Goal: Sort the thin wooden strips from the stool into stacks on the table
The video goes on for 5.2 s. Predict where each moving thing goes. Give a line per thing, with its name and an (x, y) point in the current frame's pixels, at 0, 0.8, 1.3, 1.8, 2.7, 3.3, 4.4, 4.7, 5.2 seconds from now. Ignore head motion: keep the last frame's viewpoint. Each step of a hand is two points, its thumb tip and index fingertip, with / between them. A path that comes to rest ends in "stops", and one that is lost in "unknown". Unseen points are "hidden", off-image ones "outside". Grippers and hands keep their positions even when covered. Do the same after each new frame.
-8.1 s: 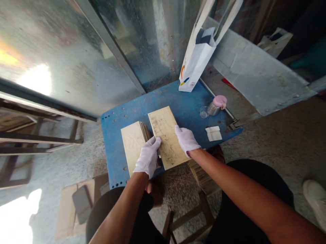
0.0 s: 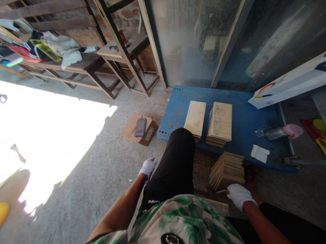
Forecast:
thin wooden strip with grid marks: (227, 190) (251, 175) (242, 160) (231, 142) (249, 138) (241, 128) stops
right hand: (229, 195)/(227, 195) (262, 175)/(271, 178) (254, 154)/(258, 154) (224, 147)/(249, 141) (236, 136)/(263, 135) (228, 130)/(252, 124) (239, 128)/(249, 126) (234, 168)/(260, 168) (221, 175)/(252, 176)

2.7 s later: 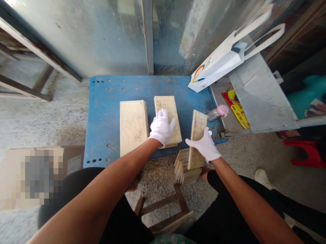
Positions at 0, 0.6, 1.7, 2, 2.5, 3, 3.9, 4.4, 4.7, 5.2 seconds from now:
thin wooden strip with grid marks: (198, 139) (189, 123) (188, 124) (187, 125) (187, 125) (187, 125) (187, 125) (187, 125) (187, 125) hidden
thin pale wooden strip: hidden hidden hidden hidden (193, 173) (193, 175) (206, 139) (198, 135) (195, 132) (190, 130)
left hand: (174, 119)/(167, 111) (180, 118)/(170, 107) stops
right hand: (186, 140)/(207, 127) (178, 127)/(196, 114) (187, 123)/(195, 117) (192, 167)/(210, 155) (183, 177)/(206, 165) (186, 176)/(206, 164) (203, 126)/(213, 120) unknown

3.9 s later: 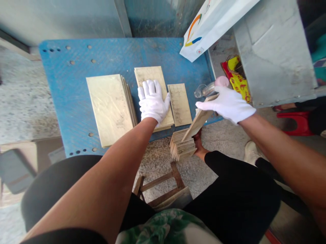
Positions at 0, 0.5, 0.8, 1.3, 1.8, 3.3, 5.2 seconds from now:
thin pale wooden strip: (200, 119) (192, 114) (188, 112) (183, 110) (181, 106) (177, 103) (177, 103)

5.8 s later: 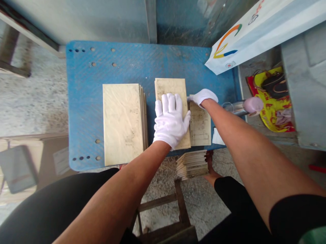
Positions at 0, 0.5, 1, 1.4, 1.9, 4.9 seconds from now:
thin pale wooden strip: hidden hidden hidden (195, 171) (196, 174) (202, 123)
right hand: (187, 98)/(198, 97) (202, 105)/(208, 101) (192, 182)/(217, 167) (185, 175)/(212, 164) (189, 176)/(212, 164) (202, 157)/(223, 149)

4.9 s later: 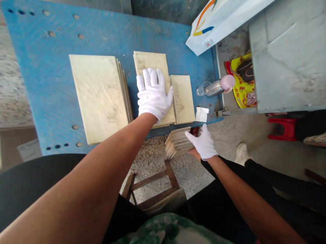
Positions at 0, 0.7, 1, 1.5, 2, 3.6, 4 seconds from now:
thin pale wooden strip: hidden (182, 148) (182, 149) (186, 152) (177, 157) (182, 102) (179, 100)
right hand: (186, 133)/(203, 125) (173, 151)/(196, 139) (174, 152)/(196, 139) (179, 153)/(197, 144) (180, 157)/(178, 155) (183, 70)/(183, 78) (184, 71)/(188, 71)

